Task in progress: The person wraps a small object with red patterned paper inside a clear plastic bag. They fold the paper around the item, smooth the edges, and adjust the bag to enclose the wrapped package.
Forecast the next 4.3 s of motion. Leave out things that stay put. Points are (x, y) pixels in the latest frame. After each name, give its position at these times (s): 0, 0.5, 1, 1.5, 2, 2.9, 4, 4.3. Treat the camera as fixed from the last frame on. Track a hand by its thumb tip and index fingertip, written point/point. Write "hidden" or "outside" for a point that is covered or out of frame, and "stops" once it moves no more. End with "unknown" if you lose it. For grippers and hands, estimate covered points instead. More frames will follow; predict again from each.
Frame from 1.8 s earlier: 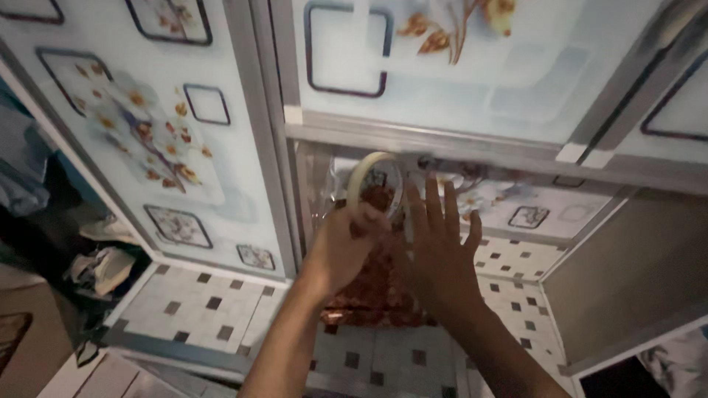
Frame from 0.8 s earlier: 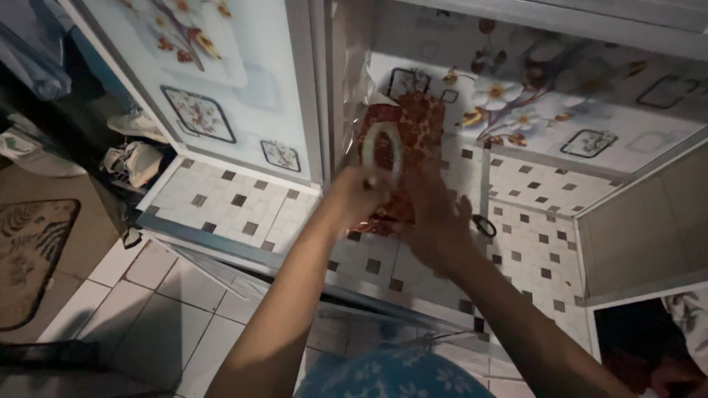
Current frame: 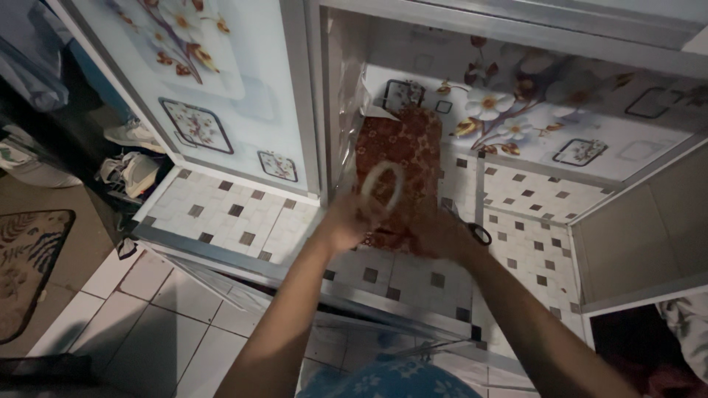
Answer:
roll of clear tape: (382, 189) (371, 195) (370, 200) (376, 197) (377, 192) (379, 197) (393, 195) (395, 191)
left hand: (377, 222)/(389, 212) (363, 219)/(370, 207) (360, 227)/(358, 208) (368, 235)/(357, 212) (371, 232)/(355, 210) (376, 213)/(381, 171) (380, 214)/(388, 164) (405, 225)/(396, 156)
right hand: (411, 244)/(396, 229) (371, 203)/(378, 184) (385, 182)/(373, 181) (390, 182)/(387, 178) (390, 177)/(390, 171) (389, 175)/(388, 169) (396, 178)/(390, 170) (396, 175)/(392, 168)

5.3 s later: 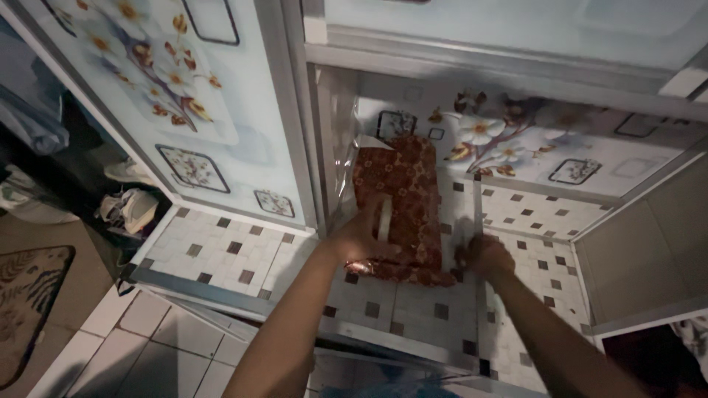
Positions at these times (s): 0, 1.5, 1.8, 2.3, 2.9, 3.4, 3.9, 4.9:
roll of clear tape: (384, 220) (376, 213) (363, 214) (349, 217) (384, 206) (417, 212) (437, 212) (434, 219)
black-handled scissors: (465, 252) (409, 262) (434, 253) (467, 255) (484, 266) stops
left hand: (400, 255)/(386, 194) (402, 242)/(367, 185) (391, 241)/(363, 192) (372, 247)/(336, 195) (411, 231)/(376, 186) (442, 238)/(410, 188) (467, 237)/(432, 183) (465, 251)/(435, 196)
right hand: (455, 250)/(470, 251) (411, 268)/(409, 261) (429, 258)/(424, 246) (464, 257)/(477, 257) (403, 234)/(399, 228) (435, 245)/(425, 227) (445, 254)/(435, 244) (443, 274)/(445, 246)

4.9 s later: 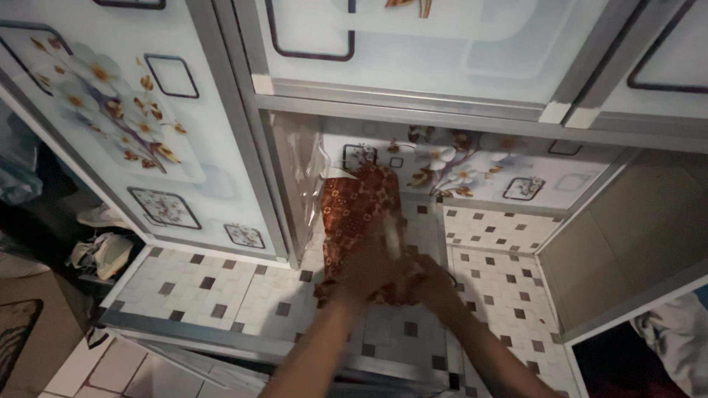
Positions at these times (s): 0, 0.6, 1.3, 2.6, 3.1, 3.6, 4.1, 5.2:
roll of clear tape: (392, 237) (397, 245) (400, 244) (398, 243) (397, 241) (401, 241) stops
left hand: (419, 263)/(392, 216) (418, 280)/(392, 218) (413, 277)/(397, 218) (413, 261)/(397, 217) (416, 277)/(397, 215) (406, 251)/(409, 226) (410, 255)/(410, 243) (405, 268)/(403, 253)
right hand: (410, 288)/(411, 262) (398, 290)/(406, 254) (394, 290)/(406, 281) (394, 285)/(397, 283) (396, 291)/(410, 289) (397, 281)/(398, 280) (393, 278)/(397, 284) (400, 281)/(413, 284)

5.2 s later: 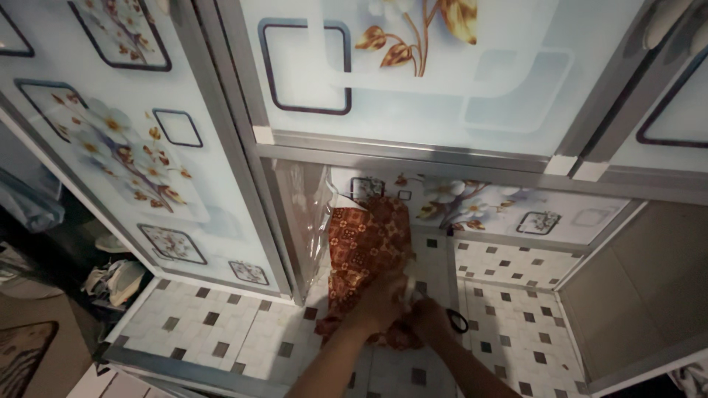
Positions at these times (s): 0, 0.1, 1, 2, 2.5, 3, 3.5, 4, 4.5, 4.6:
roll of clear tape: (407, 282) (410, 283) (412, 280) (403, 274) (408, 272) (401, 266) (386, 253) (369, 258) (372, 286) (374, 288)
black-handled scissors: (446, 317) (446, 317) (446, 317) (443, 320) (429, 319) (436, 317) (430, 323) stops
left hand: (408, 308)/(405, 292) (407, 308)/(405, 298) (398, 296)/(407, 281) (400, 287)/(399, 264) (397, 288)/(401, 266) (399, 279)/(397, 276) (379, 283)/(374, 277) (366, 285)/(361, 271) (367, 289)/(367, 280) (365, 291)/(369, 282)
right hand: (405, 318)/(417, 321) (407, 317)/(419, 320) (404, 317)/(417, 325) (441, 324)/(438, 321) (423, 322)/(420, 318) (436, 319)/(444, 317) (398, 329)/(402, 309) (388, 324)/(388, 302) (372, 294)/(375, 274) (368, 299)/(372, 278)

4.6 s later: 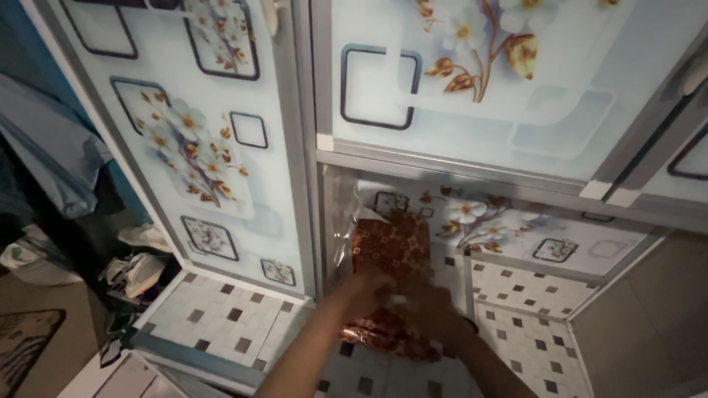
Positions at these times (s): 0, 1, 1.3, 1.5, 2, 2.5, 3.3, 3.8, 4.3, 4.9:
roll of clear tape: (395, 297) (435, 285) (449, 271) (462, 259) (464, 238) (460, 234) (452, 225) stops
left hand: (391, 298)/(394, 290) (415, 261)/(425, 234) (428, 277)/(443, 233) (464, 223)/(511, 166) (460, 208)/(513, 148) (461, 175)/(499, 114) (446, 173)/(436, 178) (364, 293)/(356, 293) (369, 311)/(356, 330) (388, 296)/(362, 269)
right hand: (392, 306)/(396, 287) (407, 241)/(399, 243) (436, 218)/(432, 221) (456, 203)/(448, 205) (458, 204)/(456, 203) (463, 196)/(458, 195) (486, 201)/(468, 200) (422, 311)/(417, 321) (413, 312)/(415, 301) (419, 318)/(444, 270)

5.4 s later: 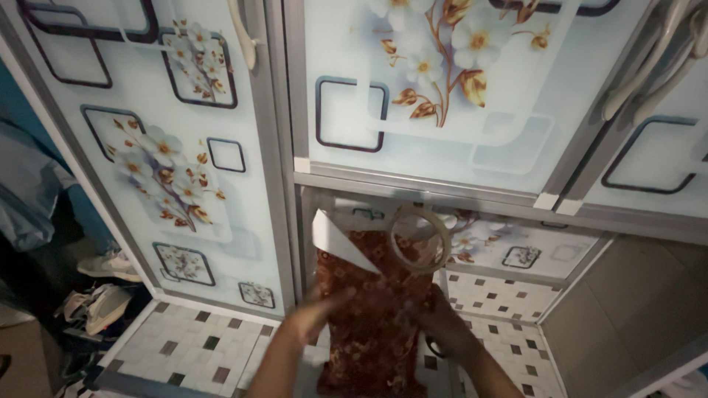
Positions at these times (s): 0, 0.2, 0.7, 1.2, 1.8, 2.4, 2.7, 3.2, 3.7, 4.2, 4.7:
red patterned paper package: (373, 312) (371, 318) (364, 330) (366, 327) (365, 330) (343, 333) (325, 338) (370, 318) (394, 337) (389, 339) (379, 348)
left hand: (355, 291)/(322, 272) (349, 284)/(339, 271) (342, 288)/(339, 290) (338, 274)/(337, 274) (333, 275)/(332, 276) (304, 286)/(302, 282) (280, 290)/(279, 280) (329, 288)/(335, 277) (365, 284)/(347, 258) (358, 316)/(342, 270) (348, 300)/(351, 290)
right hand: (403, 298)/(415, 280) (405, 291)/(418, 272) (397, 289)/(398, 284) (399, 287)/(399, 281) (405, 287)/(405, 282) (379, 291)/(373, 285) (359, 298)/(366, 290) (422, 301)/(420, 309) (451, 293)/(450, 282) (438, 305)/(440, 291) (398, 324)/(399, 290)

